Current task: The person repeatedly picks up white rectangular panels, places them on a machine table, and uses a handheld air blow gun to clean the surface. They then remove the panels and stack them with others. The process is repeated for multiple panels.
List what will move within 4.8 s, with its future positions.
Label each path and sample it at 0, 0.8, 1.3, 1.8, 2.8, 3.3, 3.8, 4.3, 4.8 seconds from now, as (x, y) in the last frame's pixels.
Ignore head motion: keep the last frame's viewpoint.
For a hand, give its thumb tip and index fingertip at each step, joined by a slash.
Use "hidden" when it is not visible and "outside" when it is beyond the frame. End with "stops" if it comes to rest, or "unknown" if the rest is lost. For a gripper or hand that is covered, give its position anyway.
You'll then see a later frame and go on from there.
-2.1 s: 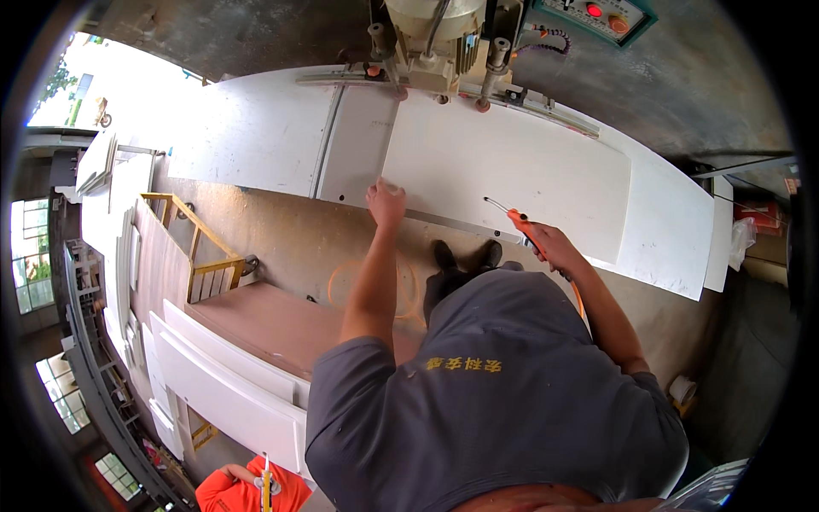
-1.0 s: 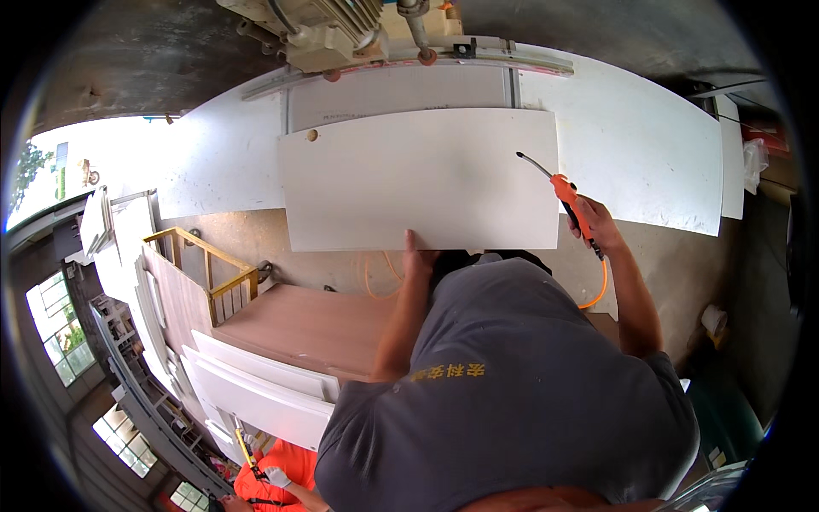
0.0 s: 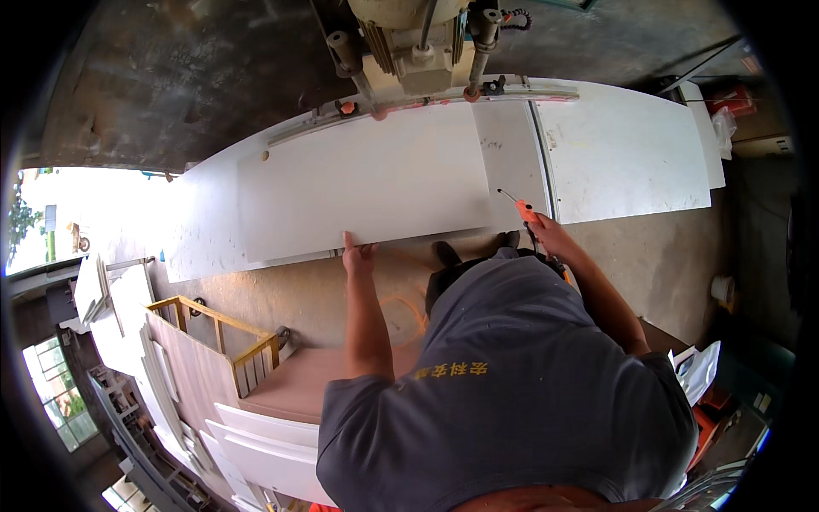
orange air blow gun with hose: (527, 214) (525, 209) (518, 199) (519, 199) (533, 195) (542, 200) (602, 148) (540, 213) (638, 320)
white panel with round hinge holes: (362, 179) (361, 181) (359, 181) (360, 182) (357, 184) (357, 185) (354, 205) (367, 209) (379, 189)
left hand: (344, 232)/(358, 229) (369, 233)/(376, 246) (382, 232)/(392, 242) (386, 233)/(396, 243) (381, 231)/(391, 238) (486, 207)/(472, 184) (407, 265)/(379, 264) (420, 254)/(418, 253) (416, 274)/(418, 278)
right hand: (531, 224)/(528, 219) (524, 222)/(526, 219) (524, 218)/(520, 211) (525, 218)/(521, 210) (545, 204)/(535, 196) (553, 210)/(544, 206) (609, 146)/(595, 152) (549, 212)/(546, 230) (641, 322)/(637, 332)

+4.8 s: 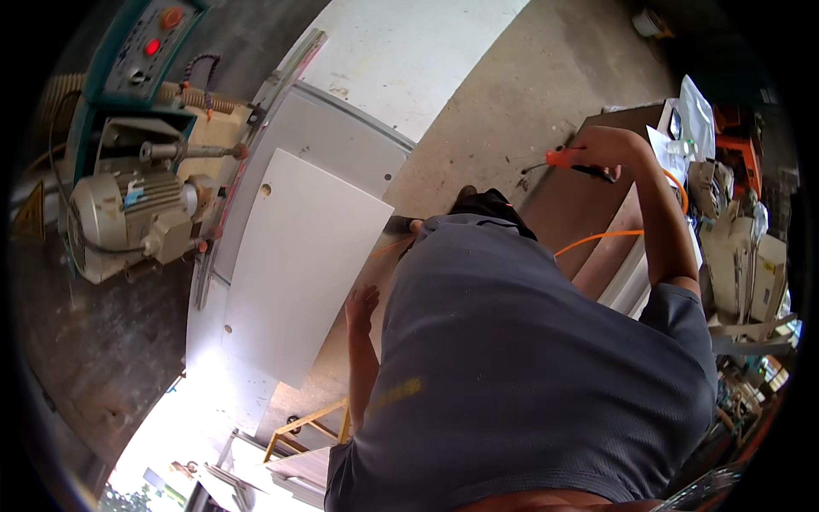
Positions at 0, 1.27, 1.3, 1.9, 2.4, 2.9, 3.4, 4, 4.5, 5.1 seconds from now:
orange air blow gun with hose: (566, 157) (525, 262) (522, 258) (472, 177) (511, 234) (518, 261) (529, 245) (544, 107) (543, 86) (494, 186)
small metal hinge: hidden (534, 180) (534, 180) (524, 186) (511, 181) (478, 182) (522, 174) (89, 80) hidden hidden
left hand: (364, 287)/(371, 286) (501, 178)/(503, 177) (505, 180)/(508, 178) (519, 194)/(519, 193) (477, 187)/(479, 181) (483, 192)/(484, 191) (521, 189)/(515, 180) (92, 89)/(84, 92) (134, 103)/(111, 99) (334, 300)/(341, 298)
right hand: (569, 159)/(577, 169) (525, 262)/(521, 265) (524, 257)/(520, 261) (476, 180)/(475, 181) (513, 234)/(507, 238) (518, 260)/(511, 263) (527, 250)/(523, 250) (549, 123)/(535, 118) (560, 114)/(540, 102) (510, 191)/(504, 185)

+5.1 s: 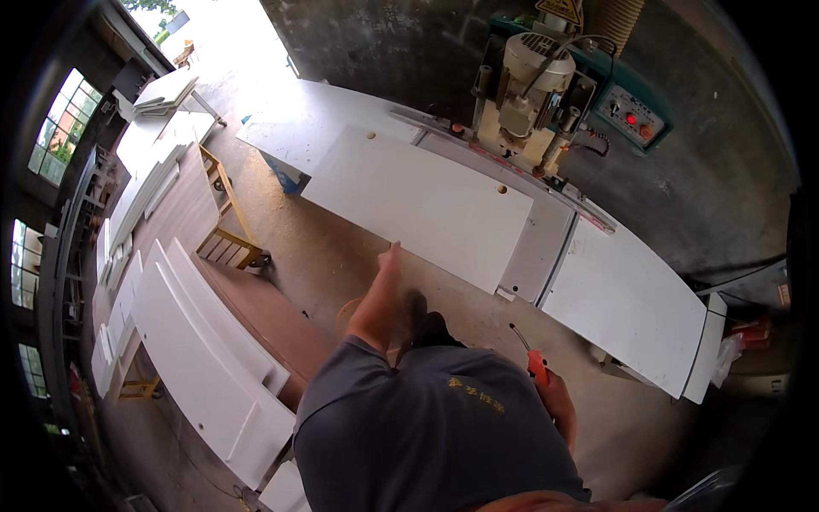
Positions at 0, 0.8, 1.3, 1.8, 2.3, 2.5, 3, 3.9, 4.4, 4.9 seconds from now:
orange air blow gun with hose: (537, 367) (552, 271) (414, 207) (305, 192) (252, 175) (241, 167) (231, 174) (236, 138) (233, 116) (229, 125)
white panel with round hinge holes: (418, 205) (382, 190) (208, 305) (172, 352) (184, 340) (187, 339) (182, 337) (161, 314) stops
left hand: (398, 243)/(394, 250) (355, 225)/(358, 223) (242, 322)/(236, 319) (192, 344)/(192, 346) (211, 319)/(218, 314) (217, 334)/(224, 328) (210, 324)/(215, 323) (194, 259)/(201, 257) (170, 161)/(163, 165) (168, 168)/(164, 169)
right hand: (537, 379)/(536, 376) (545, 274)/(539, 274) (416, 215)/(411, 218) (310, 199)/(312, 206) (258, 173)/(261, 179) (245, 166)/(248, 173) (237, 171)/(239, 176) (236, 136)/(241, 144) (230, 122)/(233, 124) (227, 130)/(231, 130)

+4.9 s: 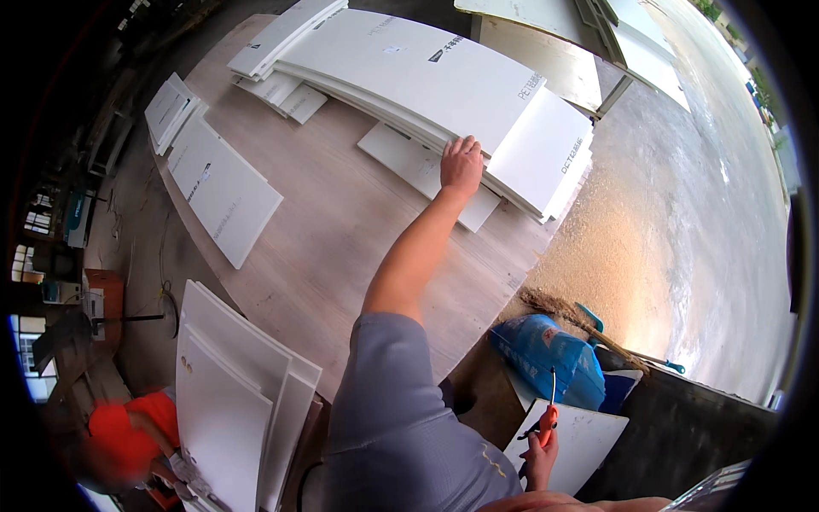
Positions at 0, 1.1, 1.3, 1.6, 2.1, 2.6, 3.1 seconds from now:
orange air blow gun with hose: (548, 422) (516, 434) (515, 438) (525, 430) (539, 426) (530, 429) (550, 403)
white panel with printed film: (416, 72) (400, 82) (391, 95) (404, 106) (404, 105) (435, 99) (441, 104)
left hand: (482, 160)/(478, 143) (537, 87)/(536, 79) (539, 126)/(535, 117) (481, 189)/(468, 150) (430, 223)/(385, 203) (494, 206)/(489, 214) (527, 231)/(488, 193)
right hand: (533, 434)/(537, 426) (507, 442)/(506, 448) (504, 441)/(503, 448) (511, 438)/(510, 445) (523, 436)/(523, 443) (515, 440)/(513, 445) (537, 418)/(531, 421)

